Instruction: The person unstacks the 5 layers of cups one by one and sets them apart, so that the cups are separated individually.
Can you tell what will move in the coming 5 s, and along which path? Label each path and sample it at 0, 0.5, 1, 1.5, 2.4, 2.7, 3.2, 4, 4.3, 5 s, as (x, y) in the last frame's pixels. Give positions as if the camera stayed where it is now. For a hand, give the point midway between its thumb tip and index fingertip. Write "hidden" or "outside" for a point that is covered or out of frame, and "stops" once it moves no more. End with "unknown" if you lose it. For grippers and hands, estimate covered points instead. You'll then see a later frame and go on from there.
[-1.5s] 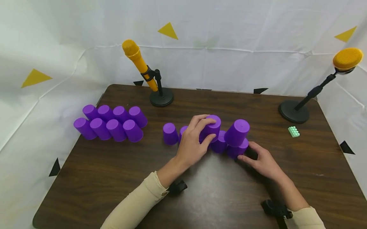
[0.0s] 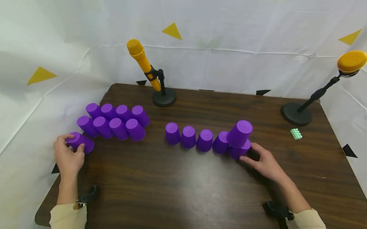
purple plastic cup: (240, 134) (240, 134) (240, 134) (240, 134) (240, 134) (241, 131) (239, 133) (117, 139) (97, 142) (97, 140)
left hand: (84, 139) (82, 137) (82, 137) (81, 130) (230, 134) (243, 133) (240, 135) (122, 137) (102, 139) (101, 138)

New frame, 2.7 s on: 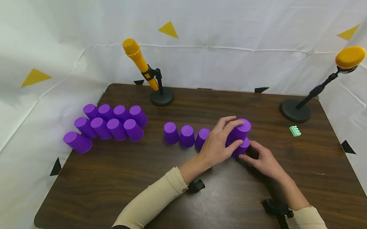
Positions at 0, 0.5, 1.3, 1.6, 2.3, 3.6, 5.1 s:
purple plastic cup: (240, 130) (238, 132) (115, 140) (94, 143) (94, 142) (89, 142) (89, 142)
purple plastic cup: (171, 133) (171, 133) (171, 133) (171, 133) (171, 133) (171, 133) (123, 145)
left hand: (242, 131) (238, 134) (120, 138) (100, 140) (99, 140) (163, 133) (127, 142)

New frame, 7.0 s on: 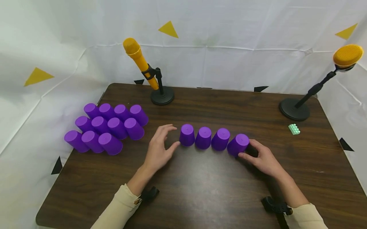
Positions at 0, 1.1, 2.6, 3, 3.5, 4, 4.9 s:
purple plastic cup: (187, 135) (169, 141) (127, 144) stops
purple plastic cup: (203, 137) (203, 137) (203, 137) (203, 137) (204, 138) (198, 138) (151, 129)
left hand: (180, 135) (172, 138) (130, 136) (188, 139) (207, 137) (200, 136) (155, 126)

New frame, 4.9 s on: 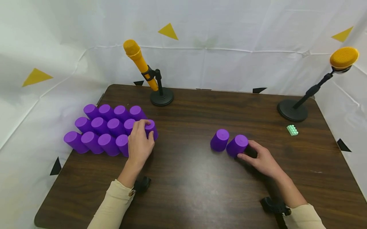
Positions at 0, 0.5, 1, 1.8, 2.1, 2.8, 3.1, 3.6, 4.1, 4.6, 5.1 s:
purple plastic cup: (220, 140) (220, 140) (220, 140) (220, 140) (217, 140) (158, 141) (147, 146) (144, 146) stops
purple plastic cup: (237, 146) (237, 146) (237, 146) (237, 146) (237, 146) (237, 146) (237, 146) (237, 146) (236, 146) (233, 143) (189, 128)
left hand: (154, 127) (153, 125) (205, 139) (224, 139) (221, 139) (164, 140) (152, 145) (147, 144) stops

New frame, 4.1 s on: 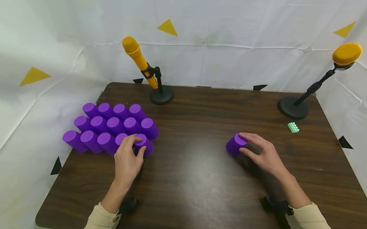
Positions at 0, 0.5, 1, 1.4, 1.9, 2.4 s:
purple plastic cup: (236, 144) (233, 141) (189, 126) (164, 114) (154, 113) (154, 113)
right hand: (240, 142) (237, 139) (190, 123) (165, 111) (154, 111) (155, 112)

